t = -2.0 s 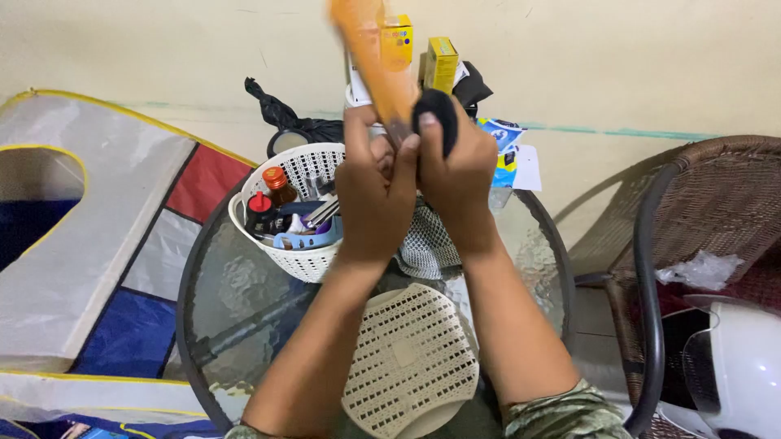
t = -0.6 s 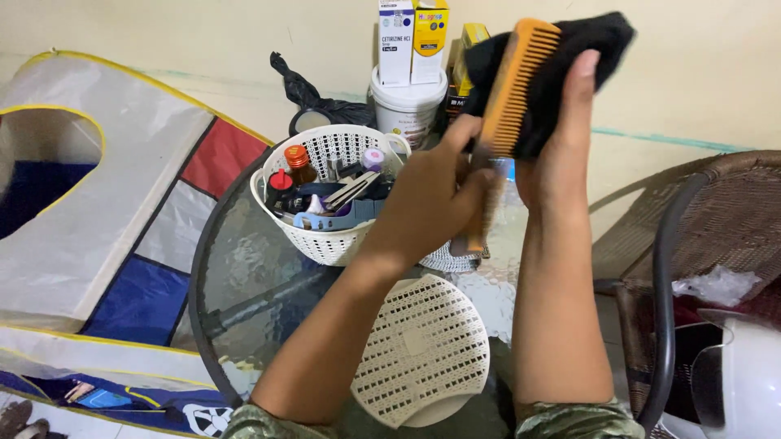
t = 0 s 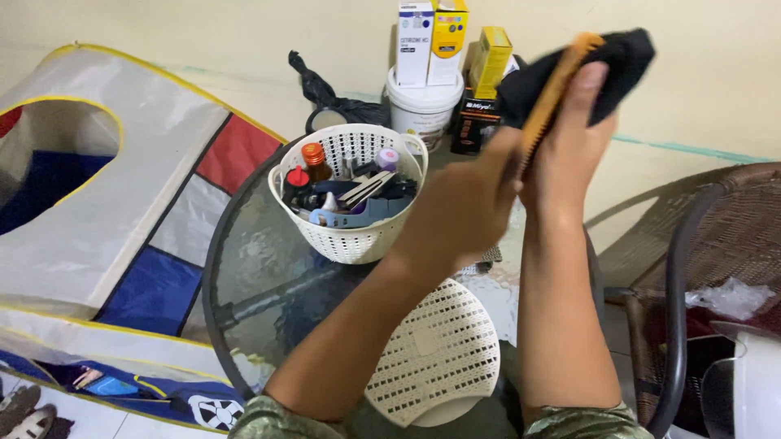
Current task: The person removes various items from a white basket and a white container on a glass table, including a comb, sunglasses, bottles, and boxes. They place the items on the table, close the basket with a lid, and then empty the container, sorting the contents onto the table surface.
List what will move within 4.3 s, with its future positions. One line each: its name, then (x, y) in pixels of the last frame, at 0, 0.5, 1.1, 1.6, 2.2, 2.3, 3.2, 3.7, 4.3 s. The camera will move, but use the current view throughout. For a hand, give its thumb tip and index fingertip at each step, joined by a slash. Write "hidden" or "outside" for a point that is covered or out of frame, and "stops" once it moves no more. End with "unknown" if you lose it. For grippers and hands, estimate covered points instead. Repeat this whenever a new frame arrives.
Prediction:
orange comb: (542, 122) (347, 63) (492, 127) (551, 134) (516, 154) (517, 153) (531, 109) stops
black cloth: (586, 76) (662, 109) (543, 142) (586, 147) (528, 155) (530, 154) (518, 157) (563, 140) (498, 153)
grey mesh net: (486, 256) (486, 256) (486, 256) (486, 256) (486, 256) (485, 239) (468, 232) (422, 153) (452, 192)
left hand: (514, 185)/(513, 157) (325, 103)/(329, 55) (490, 142)/(483, 114) (476, 155)/(465, 128) (467, 206)/(477, 203) (460, 215)/(463, 203) (465, 209)/(459, 178) (415, 152)/(415, 123) (386, 170)/(382, 158)
right hand: (596, 73)/(568, 75) (744, 70)/(691, 93) (505, 155)/(521, 152) (561, 146)/(581, 121) (526, 161)/(557, 147) (526, 158)/(559, 146) (494, 162)/(509, 116) (528, 151)/(541, 147) (480, 159)/(492, 145)

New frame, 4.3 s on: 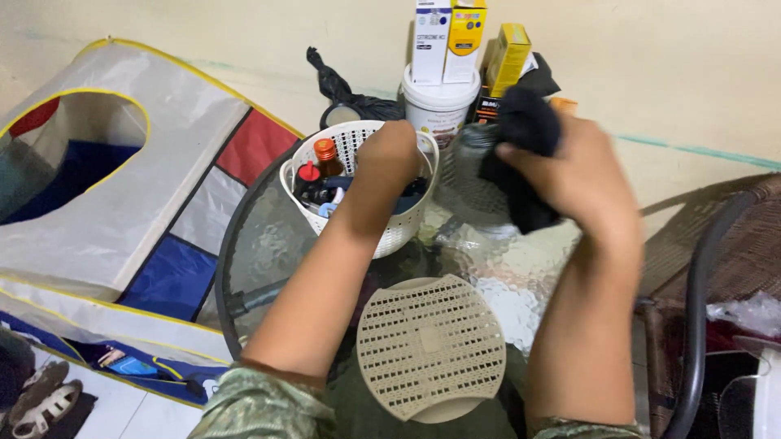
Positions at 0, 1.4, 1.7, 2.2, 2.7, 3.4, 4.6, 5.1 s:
black cloth: (525, 149) (520, 147) (531, 146) (528, 145) (526, 148) (471, 175) (474, 153) (518, 144)
grey mesh net: (470, 180) (481, 181) (485, 173) (480, 172) (478, 177) (462, 210) (502, 229) (502, 229)
white perforated basket: (356, 191) (356, 191) (356, 191) (356, 191) (356, 191) (356, 191) (403, 191) (406, 184)
metal nail clippers with purple piece: hidden (403, 176) (368, 117) (386, 124) (417, 147) (406, 132) (444, 151) (444, 151)
light blue plastic tool: (330, 207) (330, 207) (330, 207) (330, 207) (330, 207) (330, 207) (330, 207) (412, 224)
left hand: (409, 162)/(406, 150) (394, 192)/(393, 175) (375, 126)/(365, 110) (382, 140)/(394, 120) (400, 153)/(418, 138) (404, 148)/(402, 110) (378, 124)/(391, 120) (360, 195)/(381, 188)
right hand: (506, 155)/(520, 141) (502, 152)/(516, 142) (518, 150)/(530, 150) (516, 150)/(530, 152) (511, 156)/(526, 162) (467, 182)/(479, 177) (480, 172)/(481, 144) (511, 157)/(520, 134)

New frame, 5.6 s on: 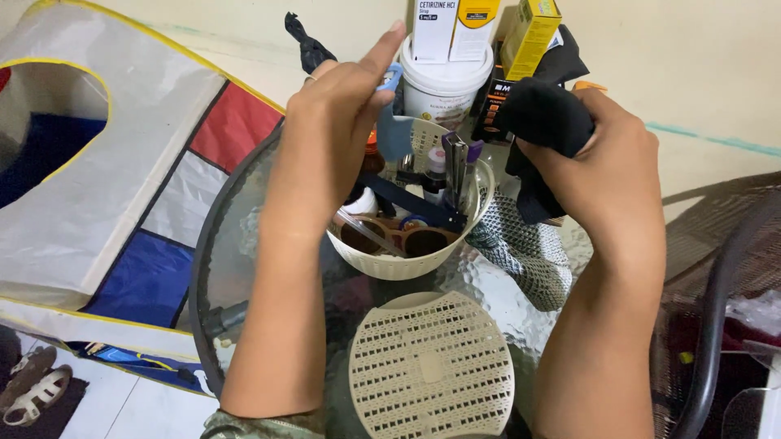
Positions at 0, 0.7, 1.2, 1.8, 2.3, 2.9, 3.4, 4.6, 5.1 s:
black cloth: (544, 132) (540, 131) (537, 136) (550, 135) (554, 129) (561, 128) (556, 131) (551, 133) (546, 136)
light blue plastic tool: (392, 116) (382, 135) stops
thin clear-handled brush: (370, 233) (370, 233) (375, 246) (434, 164) (311, 86) (382, 132) (406, 140) (392, 138) (392, 141)
small black bottle with red cap: hidden hidden hidden (371, 124) (285, 110) (300, 117) (308, 121) (346, 166) (350, 170)
left hand: (385, 94)/(395, 24) (344, 111)/(398, 83) (334, 191)/(351, 204) (406, 135)/(411, 124) (317, 77)/(333, 53) (338, 124)/(345, 118) (366, 121)/(378, 127) (346, 133)/(358, 131) (336, 141)/(360, 136)
right hand: (528, 145)/(544, 126) (523, 145)/(537, 118) (518, 154)/(537, 134) (523, 148)/(542, 130) (528, 144)/(547, 110) (535, 141)/(549, 118) (526, 142)/(547, 112) (523, 144)/(544, 110) (514, 144)/(541, 119)

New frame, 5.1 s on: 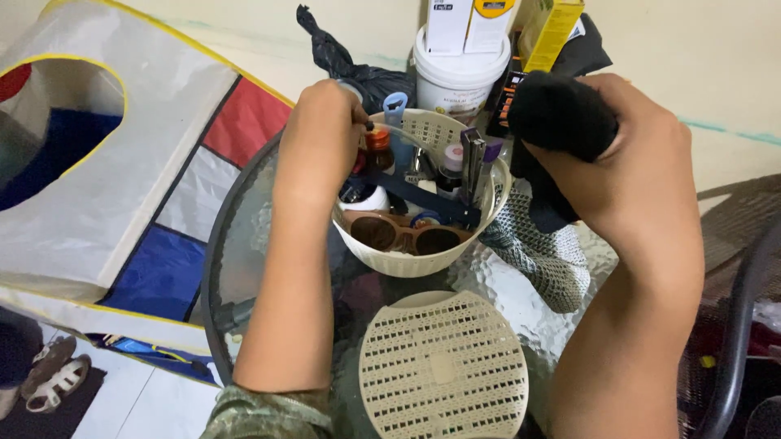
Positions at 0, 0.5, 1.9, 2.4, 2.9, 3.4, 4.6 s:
black cloth: (560, 128) (558, 132) (547, 130) (562, 130) (582, 128) (575, 131) (572, 136)
thin clear-handled brush: (400, 135) (396, 160) hidden (392, 118) (434, 198) (424, 177) hidden
small black bottle with red cap: (358, 165) (383, 204) hidden (320, 192) hidden hidden hidden
small round blue-rimmed container: (426, 219) (426, 219) (426, 219) (426, 219) (426, 219) (426, 219) (422, 135)
left hand: (344, 135)/(368, 130) (364, 172)/(358, 182) (411, 148)/(427, 128) (337, 129)/(365, 106) (392, 157)/(415, 163) (373, 149)/(417, 149) (405, 125)/(428, 131)
right hand: (527, 137)/(555, 110) (530, 139)/(550, 108) (527, 150)/(543, 105) (533, 147)/(556, 109) (551, 145)/(565, 105) (548, 142)/(562, 106) (539, 150)/(555, 118)

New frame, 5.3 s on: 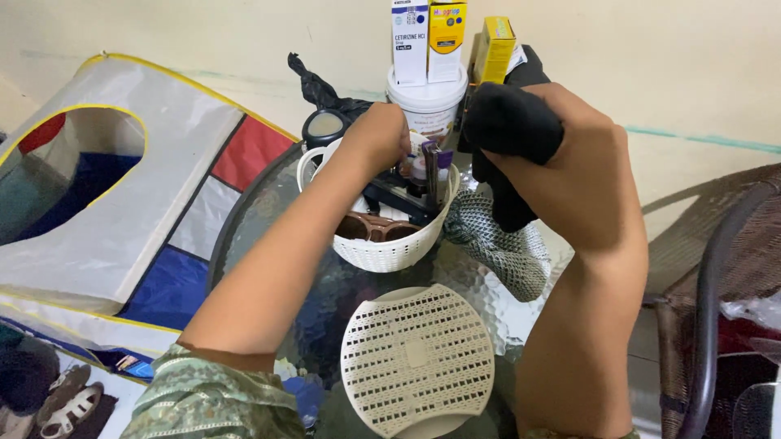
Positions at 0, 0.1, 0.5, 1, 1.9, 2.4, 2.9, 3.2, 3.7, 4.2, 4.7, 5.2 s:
black cloth: (509, 134) (510, 135) (520, 137) (521, 137) (534, 131) (527, 127) (537, 124) (537, 124) (534, 128) (527, 127) stops
light blue plastic tool: (370, 131) (370, 131) (370, 131) (370, 131) (370, 131) (370, 131) (377, 155) (367, 149) (371, 150) (378, 161) (352, 133) (364, 126)
brown sunglasses: (376, 228) (376, 228) (376, 228) (384, 225) (383, 215) (396, 216) stops
left hand: (392, 152)/(397, 156) (396, 149)/(394, 159) (364, 236)/(352, 235) (376, 222)/(378, 225) (369, 223)/(376, 210) (371, 199)/(388, 189) (366, 120)/(373, 125) (341, 134)/(342, 125) (343, 121)/(355, 128) (323, 139)/(319, 128) (297, 109)/(303, 113) (288, 120)/(296, 125)
right hand: (495, 150)/(498, 109) (494, 146)/(501, 109) (498, 150)/(512, 113) (495, 147)/(511, 116) (511, 147)/(525, 111) (509, 136)/(531, 87) (516, 135)/(540, 79) (518, 131)/(537, 81) (513, 136)/(535, 84) (504, 138)/(529, 86) stops

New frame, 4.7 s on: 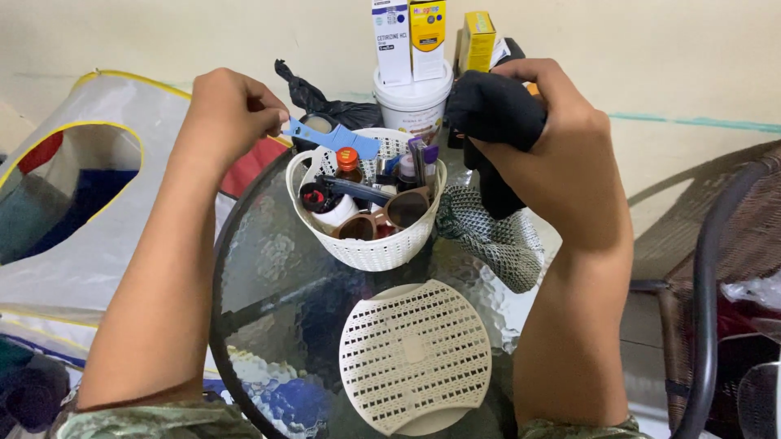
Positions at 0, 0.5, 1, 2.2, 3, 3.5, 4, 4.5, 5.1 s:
black cloth: (494, 124) (496, 126) (497, 127) (501, 126) (579, 113) (619, 103) (598, 95) (548, 107) (512, 111)
grey mesh net: (491, 234) (491, 234) (491, 234) (491, 234) (501, 242) (511, 212) (380, 164) (373, 185) (374, 200)
light blue plastic tool: (334, 138) (344, 130) (386, 191) (366, 215) (347, 202) (347, 202) (347, 202) hidden hidden
left hand: (281, 117)/(287, 121) (270, 128)/(279, 132) (334, 181)/(324, 158) (347, 207)/(342, 199) (452, 251)/(488, 228) (497, 230)/(495, 212) (357, 149)/(344, 131) (361, 178)/(349, 180) (390, 177)/(389, 177)
right hand: (475, 136)/(497, 80) (474, 135)/(499, 83) (487, 143)/(499, 86) (484, 140)/(499, 84) (564, 113)/(587, 73) (593, 104)/(630, 65) (575, 99)/(608, 66) (524, 113)/(548, 68) (499, 120)/(511, 78)

